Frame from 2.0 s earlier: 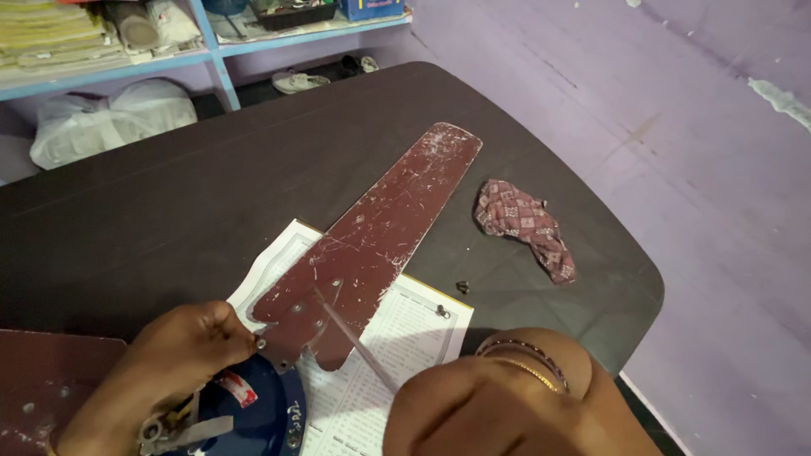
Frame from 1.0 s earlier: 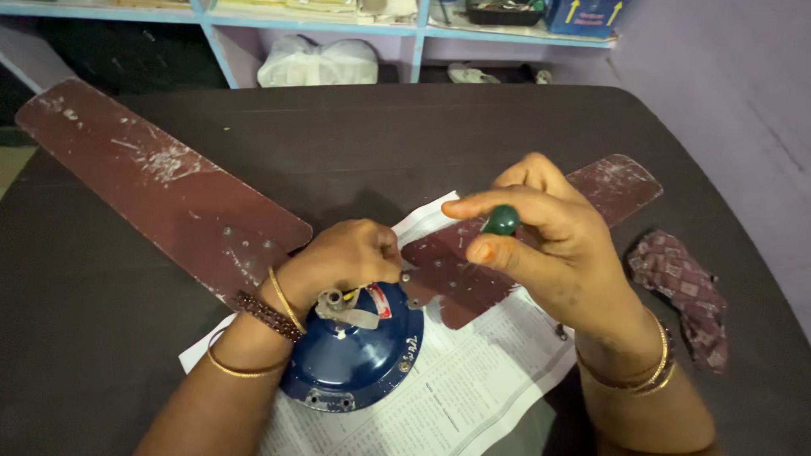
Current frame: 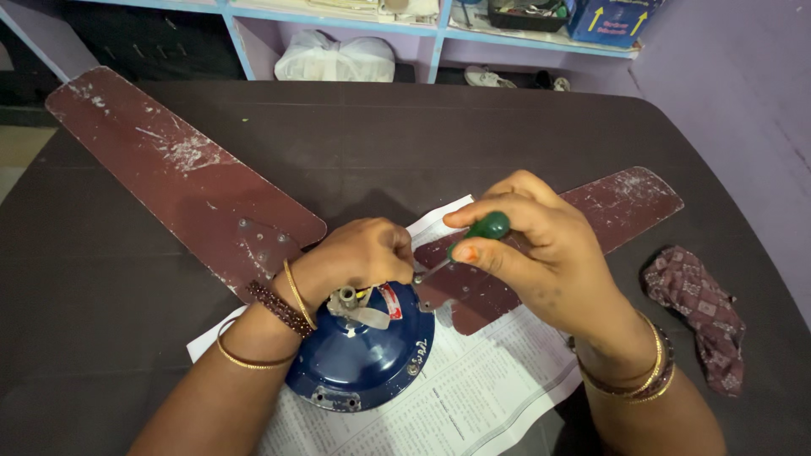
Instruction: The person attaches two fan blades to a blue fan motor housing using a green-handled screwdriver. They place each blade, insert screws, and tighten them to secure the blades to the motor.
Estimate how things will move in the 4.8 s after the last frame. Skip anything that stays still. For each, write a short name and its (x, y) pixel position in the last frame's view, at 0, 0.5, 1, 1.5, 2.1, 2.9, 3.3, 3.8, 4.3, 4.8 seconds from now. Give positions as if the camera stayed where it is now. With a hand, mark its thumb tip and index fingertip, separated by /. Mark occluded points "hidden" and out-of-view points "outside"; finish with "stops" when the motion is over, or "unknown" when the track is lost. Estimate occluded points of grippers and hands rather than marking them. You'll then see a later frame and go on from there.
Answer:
green-handled screwdriver: (466, 243) (463, 242) (465, 239) (460, 236) (450, 231) (452, 224) (459, 222) (460, 217) (458, 218) (452, 227)
scratched maroon fan blade: (589, 218) (589, 217) (590, 219) (589, 215) (589, 219) (602, 216) (614, 212) (616, 208) (614, 210) (606, 211)
left hand: (401, 279)/(400, 274) (404, 280)/(401, 272) (406, 284)/(411, 267) (405, 277)/(423, 256) (407, 279)/(428, 252) (406, 279)/(422, 267) stops
right hand: (460, 255)/(454, 222) (456, 254)/(449, 221) (450, 256)/(448, 220) (451, 254)/(446, 209) (463, 240)/(454, 186) (471, 219)/(467, 166) (477, 216)/(475, 164) (479, 207)/(477, 158) (474, 212)/(475, 163) (455, 231)/(470, 180)

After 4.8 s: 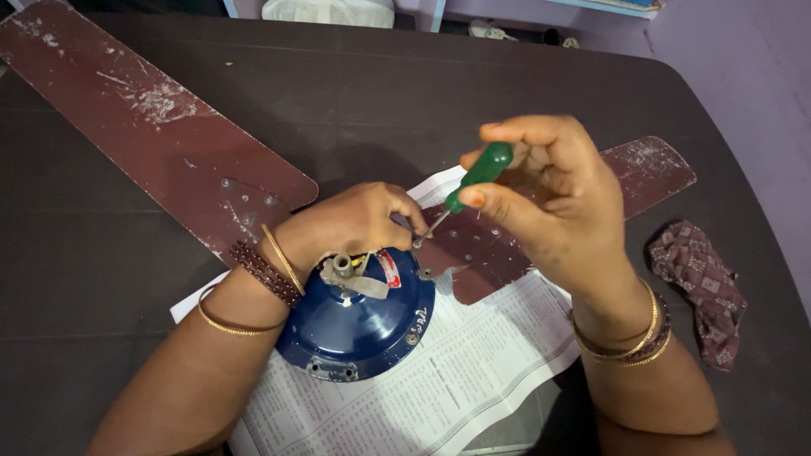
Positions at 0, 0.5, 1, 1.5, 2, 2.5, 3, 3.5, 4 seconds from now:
scratched maroon fan blade: (627, 180) (632, 180) (613, 189) (614, 188) (611, 192) (608, 192) stops
right hand: (470, 193)/(491, 134) (471, 197)/(502, 132) (461, 200)/(488, 139) (464, 197)/(490, 132) (463, 195)/(486, 130) (462, 193)/(485, 129) (461, 195)/(477, 132) (455, 200)/(472, 132) (459, 192)/(482, 146)

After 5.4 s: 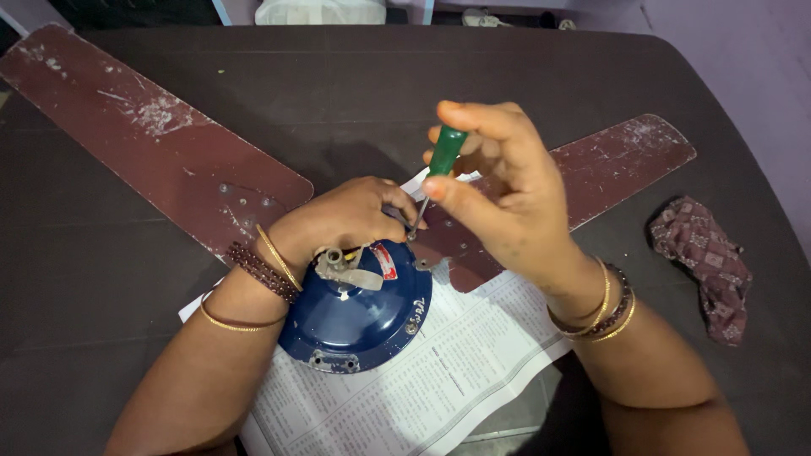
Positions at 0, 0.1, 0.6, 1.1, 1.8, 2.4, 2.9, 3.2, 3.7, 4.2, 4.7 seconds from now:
right hand: (434, 184)/(451, 113) (425, 188)/(450, 122) (442, 181)/(450, 121) (430, 188)/(442, 131) (440, 183)/(456, 131) (432, 194)/(439, 127) (443, 181)/(436, 117) (430, 191)/(445, 134) (454, 168)/(453, 104) (426, 194)/(442, 130) (459, 173)/(445, 126)

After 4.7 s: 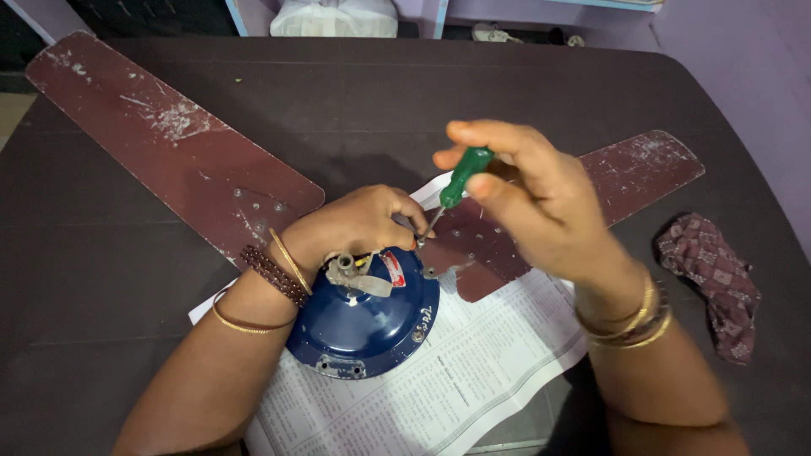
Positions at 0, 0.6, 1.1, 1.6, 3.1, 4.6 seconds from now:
right hand: (473, 182)/(461, 136) (473, 169)/(480, 126) (456, 188)/(487, 125) (482, 164)/(467, 122) (483, 194)/(459, 141) (450, 199)/(455, 154)

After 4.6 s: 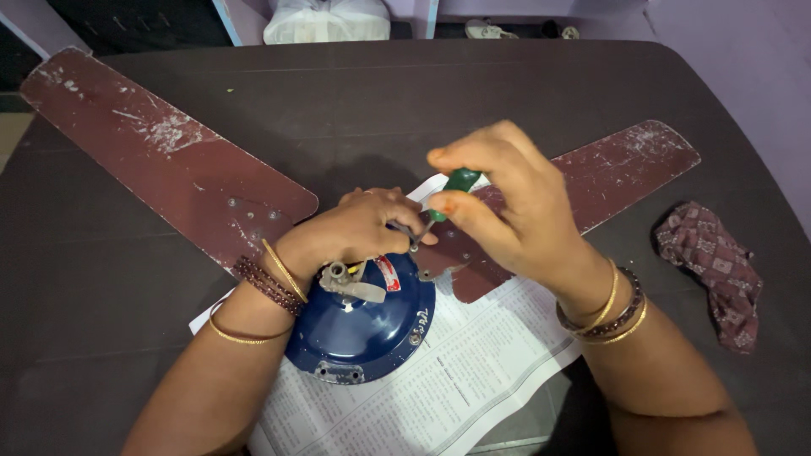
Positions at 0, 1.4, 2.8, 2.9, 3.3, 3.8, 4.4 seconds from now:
green-handled screwdriver: (447, 198) (446, 209) (446, 186) (448, 185) (437, 189) (431, 192) (435, 184)
small metal screw: (413, 248) (414, 249) (427, 238) (428, 238) (418, 243) stops
right hand: (438, 201)/(441, 157) (465, 204)/(430, 169) (428, 188)/(437, 138) (426, 187)/(430, 140) (451, 180)/(425, 144) (432, 195)/(429, 154) (440, 176)/(424, 126)

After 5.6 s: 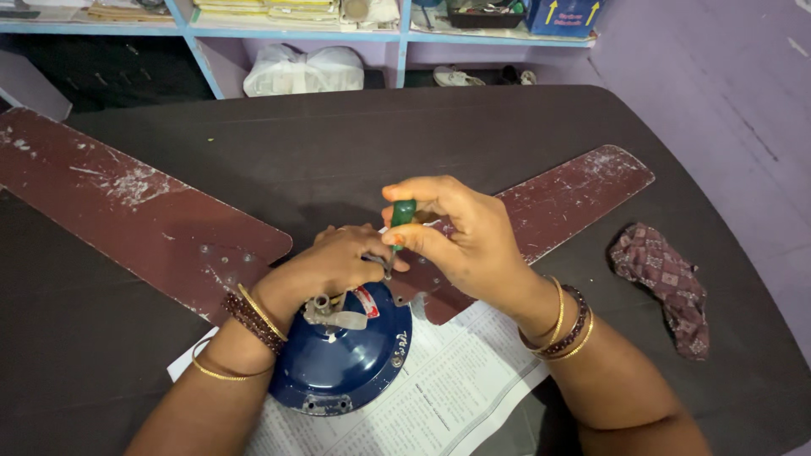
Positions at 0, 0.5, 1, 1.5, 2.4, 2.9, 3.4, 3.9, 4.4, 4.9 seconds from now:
green-handled screwdriver: (399, 228) (398, 232) (400, 236) (400, 232) (411, 232) (411, 246) (413, 248) (407, 250) (400, 229) (395, 228)
left hand: (380, 277)/(396, 273) (381, 277)/(398, 269) (379, 272)/(398, 263) (381, 273)/(399, 266) (402, 276)/(412, 265) (411, 274)/(407, 265) (409, 270)/(407, 251) (399, 259)/(404, 244) (397, 255)/(404, 235) (400, 256)/(403, 237)
right hand: (396, 233)/(395, 190) (386, 236)/(387, 191) (418, 222)/(394, 199) (404, 222)/(397, 189) (407, 234)/(403, 200) (408, 213)/(367, 233) (418, 144)/(383, 183) (398, 165)/(370, 185) (401, 226)/(366, 207) (390, 221)/(375, 205)

